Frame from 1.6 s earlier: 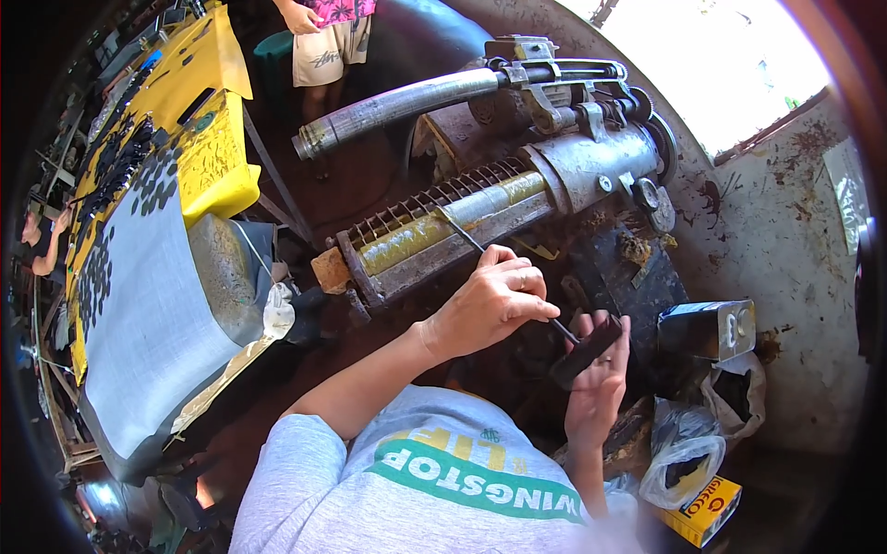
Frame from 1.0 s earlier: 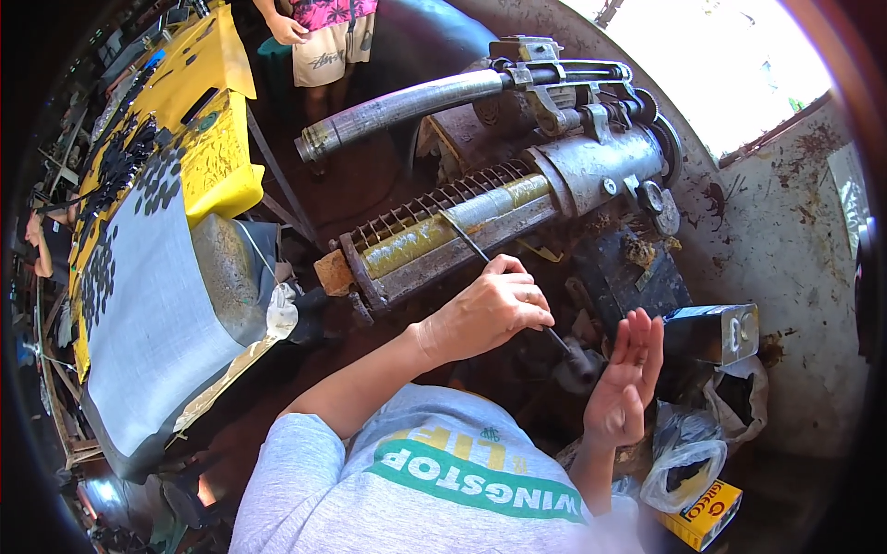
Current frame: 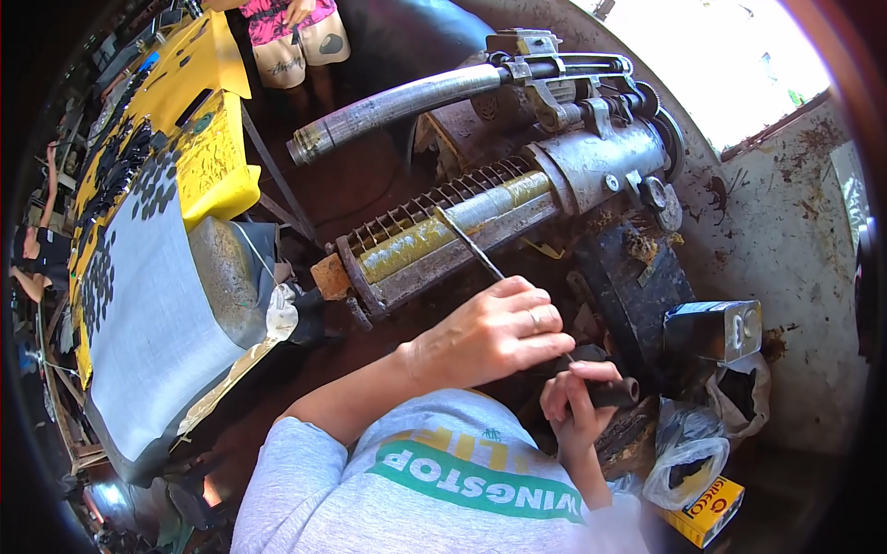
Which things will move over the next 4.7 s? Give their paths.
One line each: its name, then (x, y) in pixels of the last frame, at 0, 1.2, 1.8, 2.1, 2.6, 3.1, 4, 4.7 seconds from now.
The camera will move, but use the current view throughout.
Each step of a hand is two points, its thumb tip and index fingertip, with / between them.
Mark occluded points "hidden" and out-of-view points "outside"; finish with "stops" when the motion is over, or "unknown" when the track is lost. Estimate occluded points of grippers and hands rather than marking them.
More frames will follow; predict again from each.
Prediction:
T-handled metal rod tool: (527, 307) (517, 308) (561, 322) (556, 319) (554, 315) (528, 303) (604, 291) (543, 277)
left hand: (543, 358)/(571, 340) (529, 340)/(561, 328) (574, 359)/(604, 346) (564, 355)/(597, 342) (558, 355)/(594, 341) (542, 341)/(569, 330) (446, 248)/(467, 216) (445, 348)/(446, 336)
right hand: (567, 378)/(571, 369) (572, 362)/(565, 333) (624, 361)/(618, 386) (615, 356)/(609, 383) (611, 357)/(603, 383) (583, 346)/(578, 368) (631, 378)/(610, 375) (560, 341)/(568, 314)

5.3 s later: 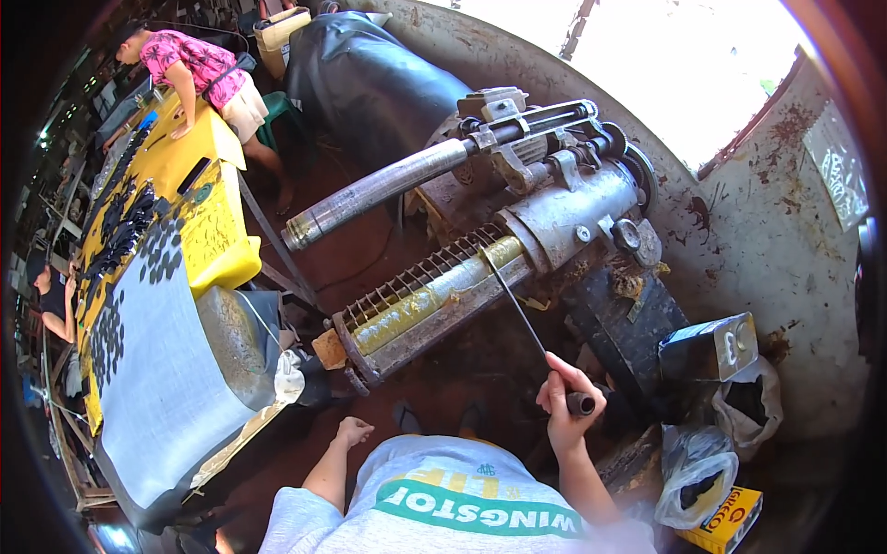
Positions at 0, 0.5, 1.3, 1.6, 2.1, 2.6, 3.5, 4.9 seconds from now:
T-handled metal rod tool: (529, 330) (537, 320) (539, 324) (544, 324) (552, 319) (540, 313) (555, 316) (555, 309)
left hand: (373, 430)/(370, 432) (376, 414)/(374, 416) (377, 415)/(375, 417) (376, 414)/(374, 416) (375, 415)/(373, 417) (399, 419)/(392, 419) (560, 336)/(582, 325) (583, 336)/(576, 328)
right hand: (551, 377)/(550, 358) (568, 368)/(562, 348) (571, 372)/(565, 354) (580, 374)/(573, 353) (588, 363)/(577, 344) (575, 360)/(565, 347) (605, 401)/(617, 349) (594, 377)/(586, 355)

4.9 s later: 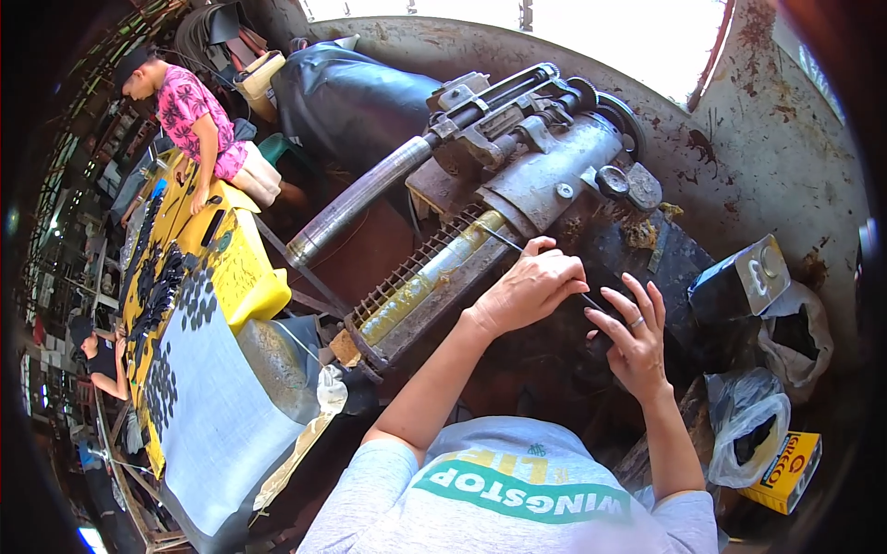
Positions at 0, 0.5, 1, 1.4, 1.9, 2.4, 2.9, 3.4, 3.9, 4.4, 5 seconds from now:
T-handled metal rod tool: (550, 271) (551, 283) (567, 261) (564, 265) (566, 262) (564, 260) (568, 258) (569, 250) (555, 241) (563, 250) (555, 258)
left hand: (584, 293)/(576, 286) (583, 317)/(579, 301) (608, 277)/(583, 285) (606, 292)/(589, 281) (610, 277)/(582, 277) (608, 283)/(584, 274) (607, 282)/(591, 271) (611, 267)/(586, 261) (601, 262)/(586, 254) (601, 272)/(591, 262) (594, 286)/(585, 272)
right hand: (609, 334)/(591, 311) (641, 297)/(599, 321) (645, 333)/(626, 300) (627, 310)/(639, 270) (672, 315)/(682, 278) (636, 302)/(635, 271) (657, 319)/(659, 305) (645, 273)/(660, 226) (680, 263)/(686, 219) (642, 295)/(645, 248) (669, 284)/(670, 249)

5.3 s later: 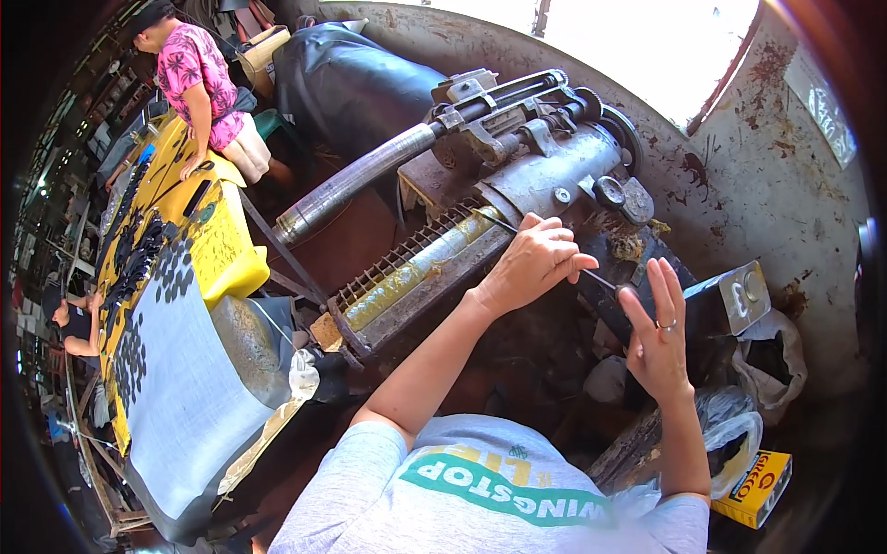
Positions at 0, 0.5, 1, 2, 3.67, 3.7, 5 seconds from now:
T-handled metal rod tool: (554, 255) (551, 264) (557, 273) (546, 270) (476, 331) (474, 329) (474, 319)
left hand: (592, 273)/(572, 274) (594, 296)/(580, 284) (587, 310)/(579, 295) (582, 316)/(569, 297) (516, 367)/(508, 353) (515, 365)/(507, 353) (520, 348)/(498, 340)
right hand: (644, 319)/(623, 292) (622, 310)/(617, 287) (617, 321)/(618, 296) (623, 308)/(601, 299) (543, 354)/(526, 367) (543, 355)/(524, 365) (590, 348)/(581, 350)

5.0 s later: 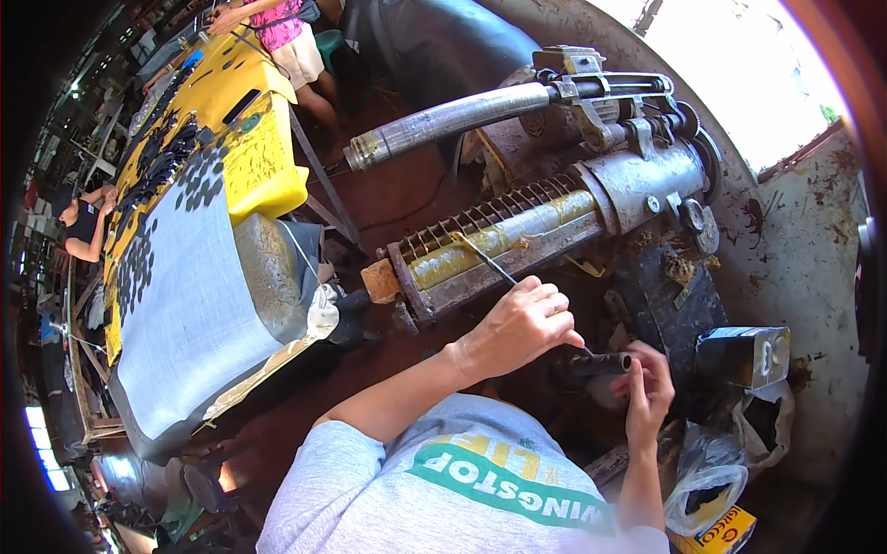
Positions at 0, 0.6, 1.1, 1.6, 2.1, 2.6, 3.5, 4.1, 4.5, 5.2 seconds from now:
T-handled metal rod tool: (536, 302) (524, 307) (534, 305) (533, 306) (536, 302) (536, 293) (554, 294) (528, 305) (527, 311) (511, 313)
left hand: (581, 346)/(562, 332) (572, 356)/(551, 338) (577, 364)/(561, 345) (575, 352)/(550, 336) (570, 356)/(557, 336) (581, 342)/(559, 322) (594, 344)/(566, 322) (559, 362)/(553, 342) (567, 363)/(553, 342) (553, 360)/(540, 341)
right hand: (638, 362)/(627, 361) (576, 381)/(585, 348) (632, 384)/(639, 375) (593, 380)/(590, 360) (621, 366)/(584, 395) (584, 378)/(591, 355) (587, 389)/(597, 379) (592, 363)/(569, 366) (608, 370)/(596, 376) (571, 365)/(569, 346)

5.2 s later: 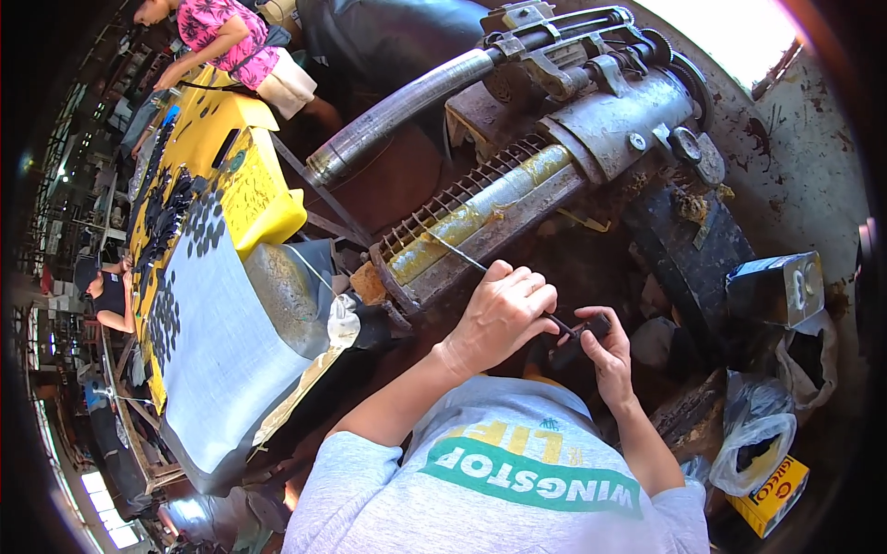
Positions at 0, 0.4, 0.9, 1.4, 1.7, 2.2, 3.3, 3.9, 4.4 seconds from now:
T-handled metal rod tool: (511, 288) (498, 302) (507, 295) (507, 291) (510, 287) (518, 285) (523, 271) (496, 304) (473, 309)
left hand: (563, 330)/(544, 312) (550, 338)/(536, 323) (561, 328)/(533, 315) (552, 336)/(550, 320) (561, 329)/(548, 315) (565, 328)/(546, 311) (571, 319)/(550, 298) (546, 346)/(536, 330) (513, 371)/(509, 353)
right hand: (585, 332)/(581, 312) (577, 342)/(580, 317) (597, 354)/(585, 346) (603, 324)/(577, 358) (611, 357)/(608, 355) (575, 347)/(585, 317) (626, 317)/(598, 309) (614, 351)/(623, 335) (529, 379)/(527, 359)

